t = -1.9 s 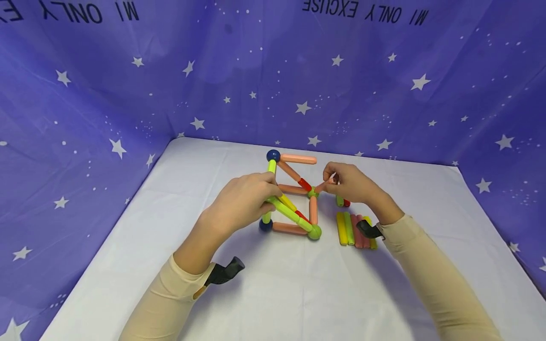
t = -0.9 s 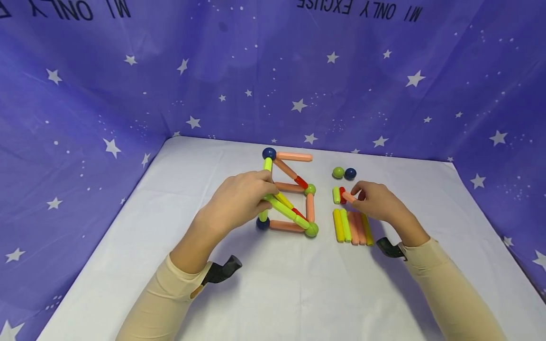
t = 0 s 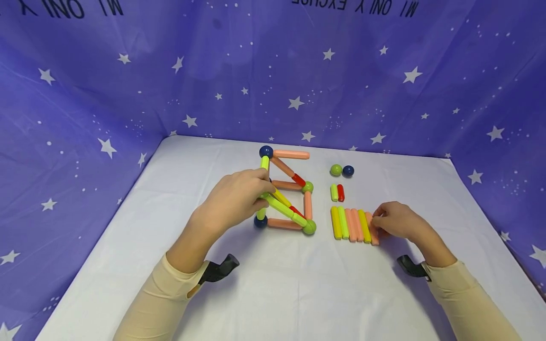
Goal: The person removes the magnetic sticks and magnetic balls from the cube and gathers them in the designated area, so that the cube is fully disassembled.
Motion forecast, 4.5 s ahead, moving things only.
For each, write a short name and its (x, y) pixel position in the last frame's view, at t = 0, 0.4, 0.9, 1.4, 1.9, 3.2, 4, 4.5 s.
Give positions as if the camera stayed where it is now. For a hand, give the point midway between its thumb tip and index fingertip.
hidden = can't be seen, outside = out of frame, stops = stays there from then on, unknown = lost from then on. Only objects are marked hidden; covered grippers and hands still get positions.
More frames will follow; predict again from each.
long pink magnetic stick: (292, 154) (292, 154) (289, 155) (290, 183) (351, 190) (381, 231) stops
right hand: (372, 222) (345, 180) (287, 158) (287, 184) (351, 192) (354, 198) (268, 207) (274, 213)

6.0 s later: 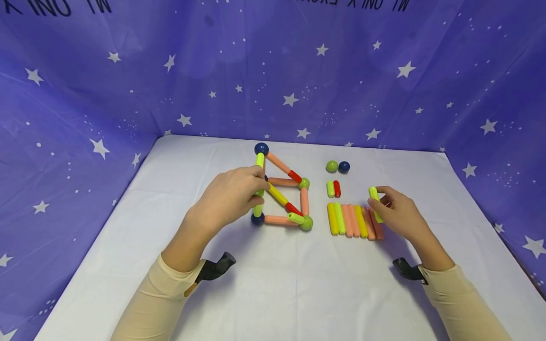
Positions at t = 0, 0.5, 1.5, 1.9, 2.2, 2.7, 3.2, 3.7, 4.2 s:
long lime-green magnetic stick: (376, 204) (383, 221) stops
short lime-green magnetic stick: (296, 218) (296, 218) (296, 218) (296, 218) (296, 221) (297, 229) (344, 199) (363, 197) (350, 188)
right hand: (371, 195) (381, 215) (338, 194) (299, 216) (292, 226) (295, 235) (340, 202) (360, 198) (348, 189)

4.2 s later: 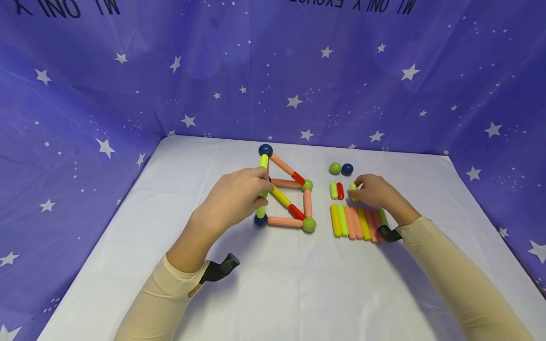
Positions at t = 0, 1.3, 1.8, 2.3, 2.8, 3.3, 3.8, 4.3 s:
long pink magnetic stick: (282, 165) (280, 164) (279, 162) (279, 170) (311, 164) (376, 189) (392, 221) (393, 228)
right hand: (352, 191) (283, 163) (274, 162) (274, 170) (307, 159) (371, 184) (386, 214) (387, 220)

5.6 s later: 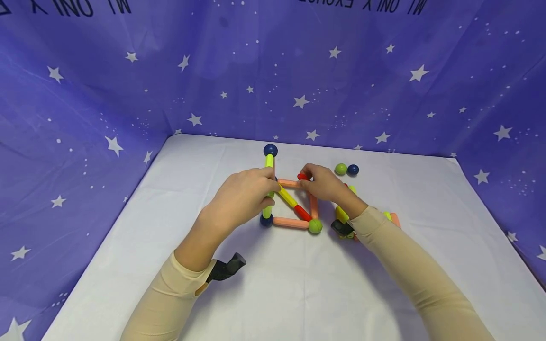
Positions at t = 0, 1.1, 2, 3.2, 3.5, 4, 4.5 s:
magnetic stick-and-ball cube frame: (289, 197) (290, 198) (290, 198) (281, 187) (268, 188) (264, 201) (266, 199)
short red magnetic stick: (303, 176) (359, 186) (358, 196) (359, 191) stops
green magnetic ball: hidden hidden hidden (264, 195) (259, 196) (296, 195) (296, 195)
long lime-green magnetic stick: (270, 164) (270, 164) (270, 164) (267, 169) (249, 173) (266, 194) (268, 190)
left hand: (274, 202) (273, 202) (274, 202) (268, 148) (240, 151) (240, 197) (249, 195)
right hand: (298, 181) (355, 184) (351, 183) (254, 195) (252, 196) (284, 198) (285, 197)

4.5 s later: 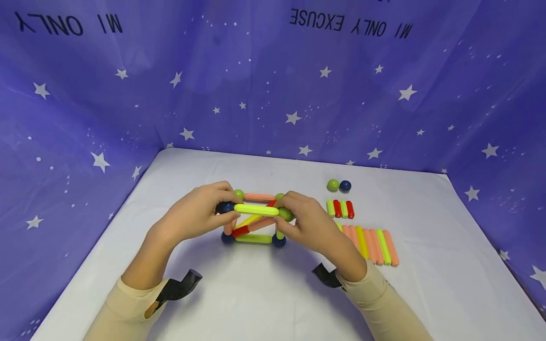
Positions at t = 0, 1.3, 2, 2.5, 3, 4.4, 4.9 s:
green magnetic ball: (286, 214) (291, 212) (341, 180) (368, 184) (359, 188) stops
long lime-green magnetic stick: (257, 209) (254, 208) (255, 209) (254, 210) (255, 211) (252, 211) (252, 226)
right hand: (274, 216) (276, 215) (334, 176) (363, 183) (359, 189) (254, 213) (256, 224)

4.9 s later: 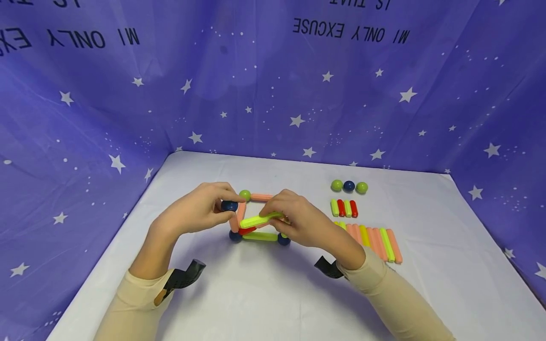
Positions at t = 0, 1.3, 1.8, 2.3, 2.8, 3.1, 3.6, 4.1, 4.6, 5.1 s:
long lime-green magnetic stick: (260, 220) (368, 215) (403, 237) (402, 246) stops
long pink magnetic stick: (271, 219) (271, 219) (271, 219) (271, 219) (271, 219) (271, 219) (266, 221) (277, 201) (319, 196) (367, 199)
right hand: (263, 221) (371, 218) (408, 241) (404, 243) (357, 222) (314, 213) (270, 215) (285, 200) (326, 199) (375, 203)

